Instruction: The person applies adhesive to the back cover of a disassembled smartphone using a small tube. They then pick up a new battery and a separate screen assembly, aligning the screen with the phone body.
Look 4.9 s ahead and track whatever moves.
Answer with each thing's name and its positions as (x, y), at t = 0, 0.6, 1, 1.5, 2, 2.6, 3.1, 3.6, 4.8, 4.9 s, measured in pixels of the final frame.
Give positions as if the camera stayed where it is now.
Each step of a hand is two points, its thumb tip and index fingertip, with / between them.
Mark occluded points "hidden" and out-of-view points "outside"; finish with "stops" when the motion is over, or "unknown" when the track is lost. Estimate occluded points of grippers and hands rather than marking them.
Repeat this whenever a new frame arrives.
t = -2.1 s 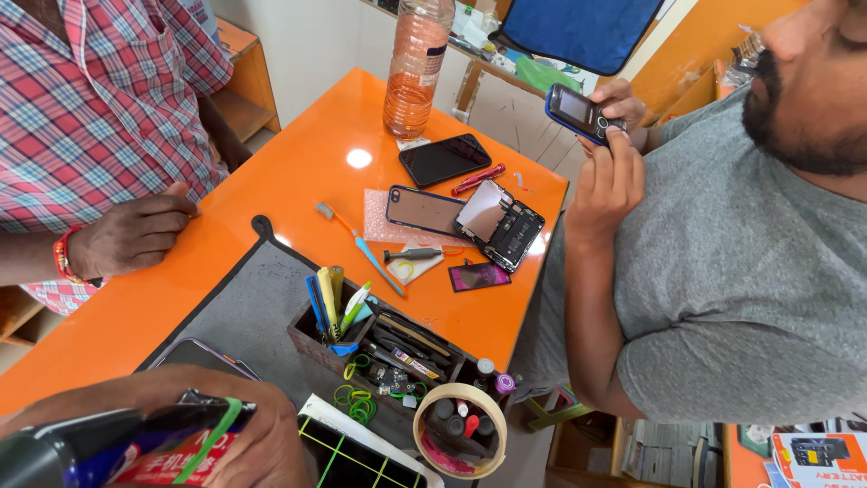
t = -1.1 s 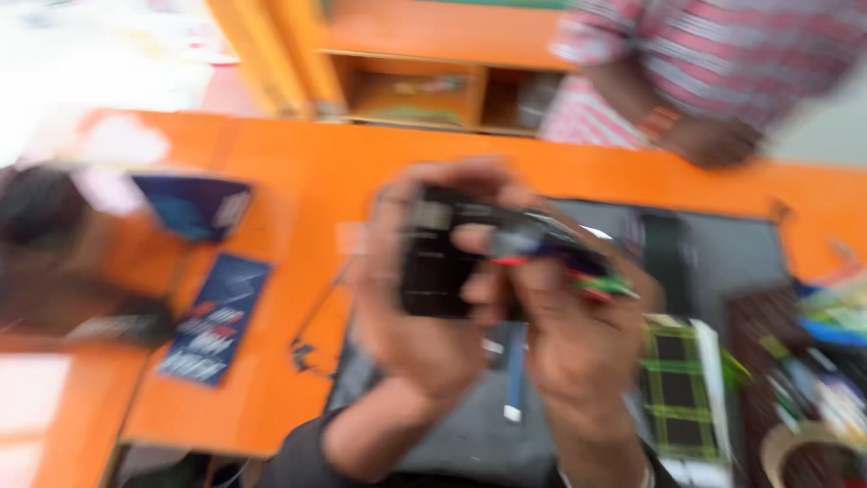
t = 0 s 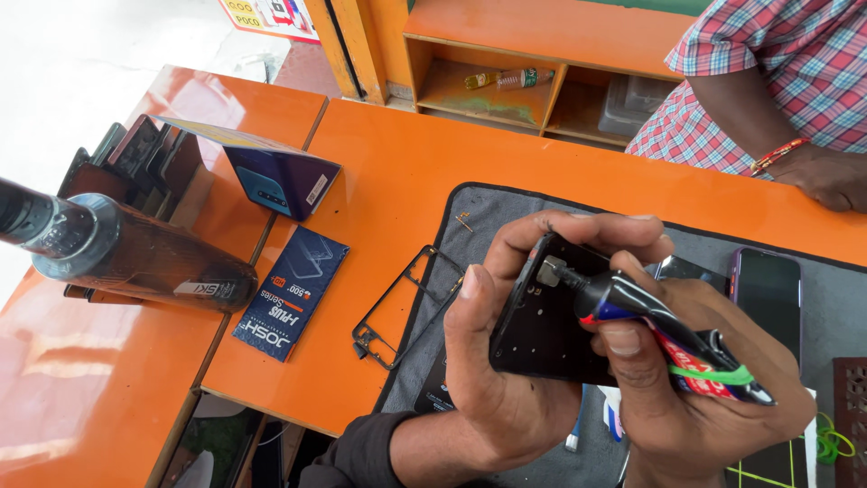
glue tube with green rubber band: (661, 333) (653, 336) (662, 322) (654, 286) (630, 308) (635, 308) (640, 311) (637, 312) (629, 319) (629, 318)
black smartphone body: (562, 314) (558, 317) (550, 315) (534, 309) (529, 311) (535, 317) stops
left hand: (469, 266)/(582, 259) (464, 270)/(576, 260) (449, 270)/(566, 246) (428, 263)/(534, 241) (424, 278)/(542, 239) (433, 284)/(550, 256) (437, 284)/(558, 258) stops
right hand: (614, 308)/(637, 275) (608, 308)/(638, 281) (617, 303)/(636, 284) (682, 292)/(637, 248) (590, 299)/(605, 280) (598, 298)/(599, 299) (603, 300)/(617, 283) (600, 302)/(610, 293) (594, 304)/(614, 284) (595, 301)/(615, 286)

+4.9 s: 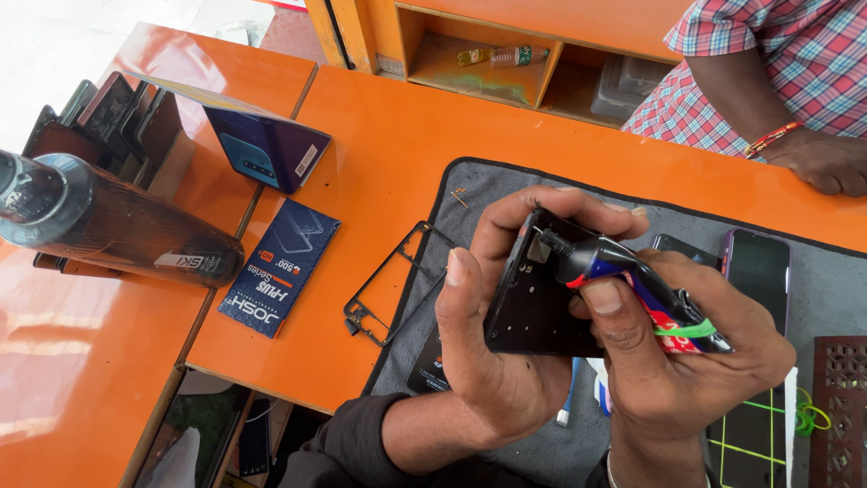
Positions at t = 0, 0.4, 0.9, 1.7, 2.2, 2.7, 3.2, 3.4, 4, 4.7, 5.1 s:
glue tube with green rubber band: (639, 294) (637, 295) (632, 299) (631, 304) (627, 307) (625, 309) (623, 311) (625, 312) (628, 318) (624, 319) (622, 322)
right hand: (605, 277)/(624, 262) (601, 280)/(618, 270) (596, 285)/(619, 270) (596, 293)/(616, 270) (592, 298)/(620, 269) (586, 300)/(619, 270) (584, 305)/(618, 270) (584, 302)/(615, 276) (586, 304)/(616, 282) (584, 311)/(616, 280) (579, 313)/(611, 285)

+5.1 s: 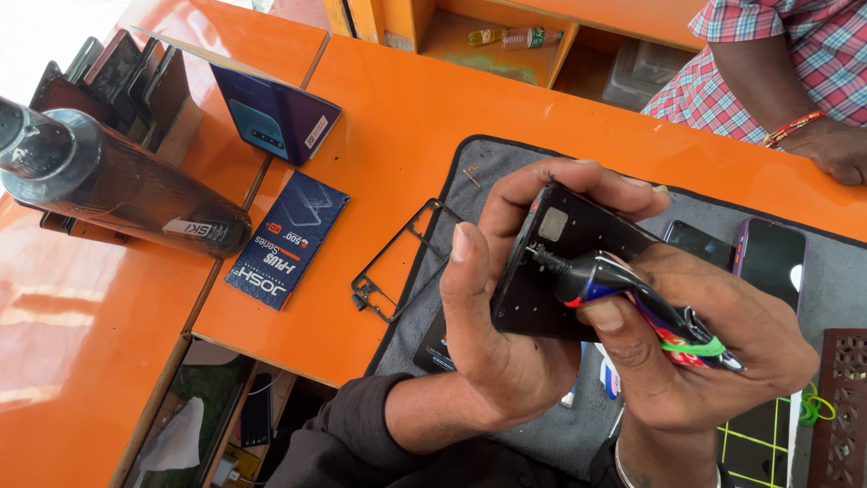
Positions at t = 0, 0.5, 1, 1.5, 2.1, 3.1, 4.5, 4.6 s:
glue tube with green rubber band: (643, 308) (640, 309) (638, 309) (639, 310) (631, 311) (632, 313) (622, 318) (622, 318)
right hand: (600, 297)/(633, 270) (596, 303)/(635, 279) (592, 306)/(637, 281) (596, 306)/(634, 277) (588, 303)/(625, 276) (586, 303)/(621, 280) (576, 307)/(611, 284) (576, 306)/(611, 282)

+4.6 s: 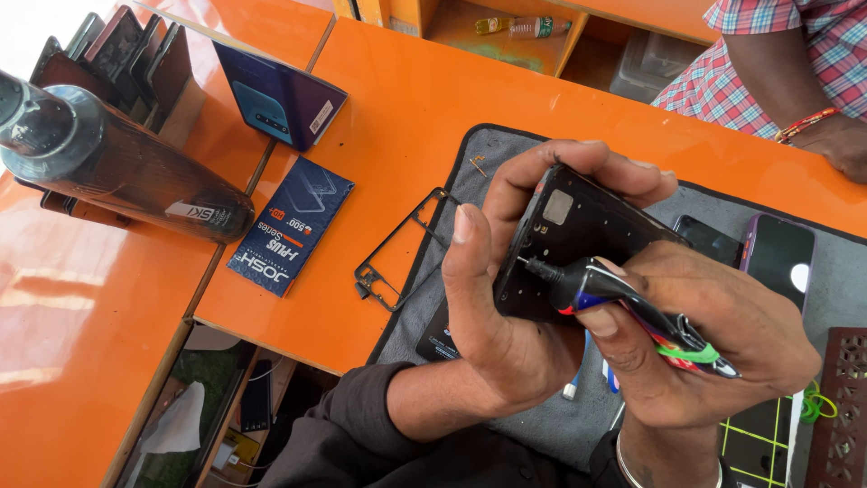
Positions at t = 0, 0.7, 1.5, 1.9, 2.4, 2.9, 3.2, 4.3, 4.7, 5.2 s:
glue tube with green rubber band: (637, 313) (635, 315) (631, 320) (627, 321) (625, 322) (624, 324) (622, 326) (619, 332) stops
right hand: (591, 299)/(626, 277) (590, 306)/(622, 275) (587, 306)/(620, 275) (583, 305)/(612, 283) (581, 312)/(613, 289) (580, 313)/(609, 297) (577, 320)/(608, 296) (573, 322)/(604, 298) (576, 328)/(605, 301) (573, 330)/(604, 298)

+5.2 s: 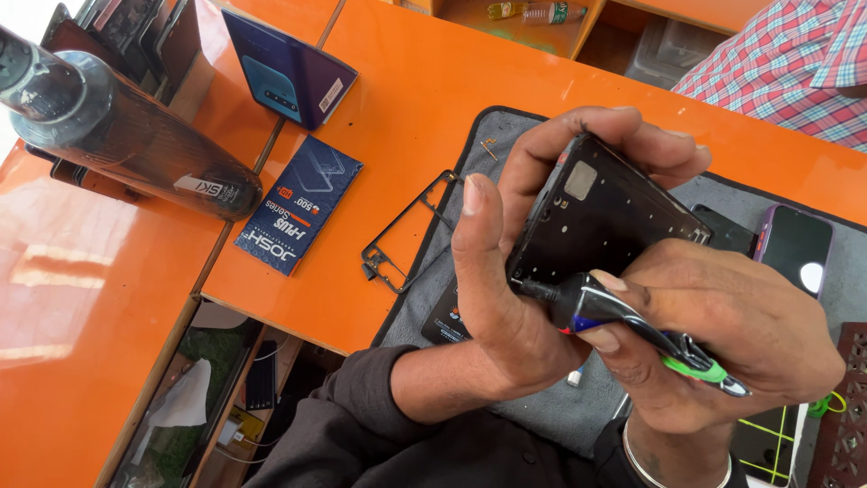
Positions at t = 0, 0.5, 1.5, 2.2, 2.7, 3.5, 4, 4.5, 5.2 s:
glue tube with green rubber band: (638, 325) (641, 325) (651, 326) (650, 336) (658, 336) (672, 328) (678, 324) (717, 405) (860, 348)
black smartphone body: (604, 235) (603, 234) (603, 239) (592, 240) (588, 237) (571, 204) (551, 189) (530, 169) (618, 230)
left hand: (467, 193)/(609, 180) (463, 187)/(612, 177) (452, 184)/(611, 165) (435, 177)/(601, 147) (423, 177)/(593, 142) (377, 159)/(540, 109) (338, 147)/(502, 93) (314, 125)/(462, 65) (448, 117)/(588, 66)
right hand: (591, 319)/(624, 286) (597, 320)/(628, 290) (601, 320)/(634, 290) (607, 323)/(636, 300) (608, 329)/(643, 304) (618, 326)/(665, 315) (631, 325)/(666, 311) (670, 407)/(689, 377) (835, 330)/(787, 299)

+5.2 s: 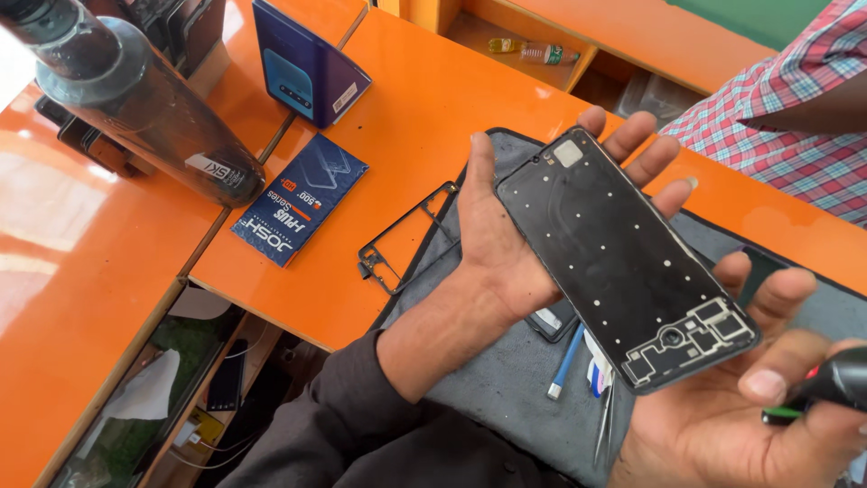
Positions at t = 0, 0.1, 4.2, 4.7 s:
glue tube with green rubber band: (829, 386) (825, 395) (653, 293) (651, 294)
right hand: (808, 369)/(767, 337) (804, 366)/(762, 334) (610, 280)/(615, 279) (605, 279)/(629, 287)

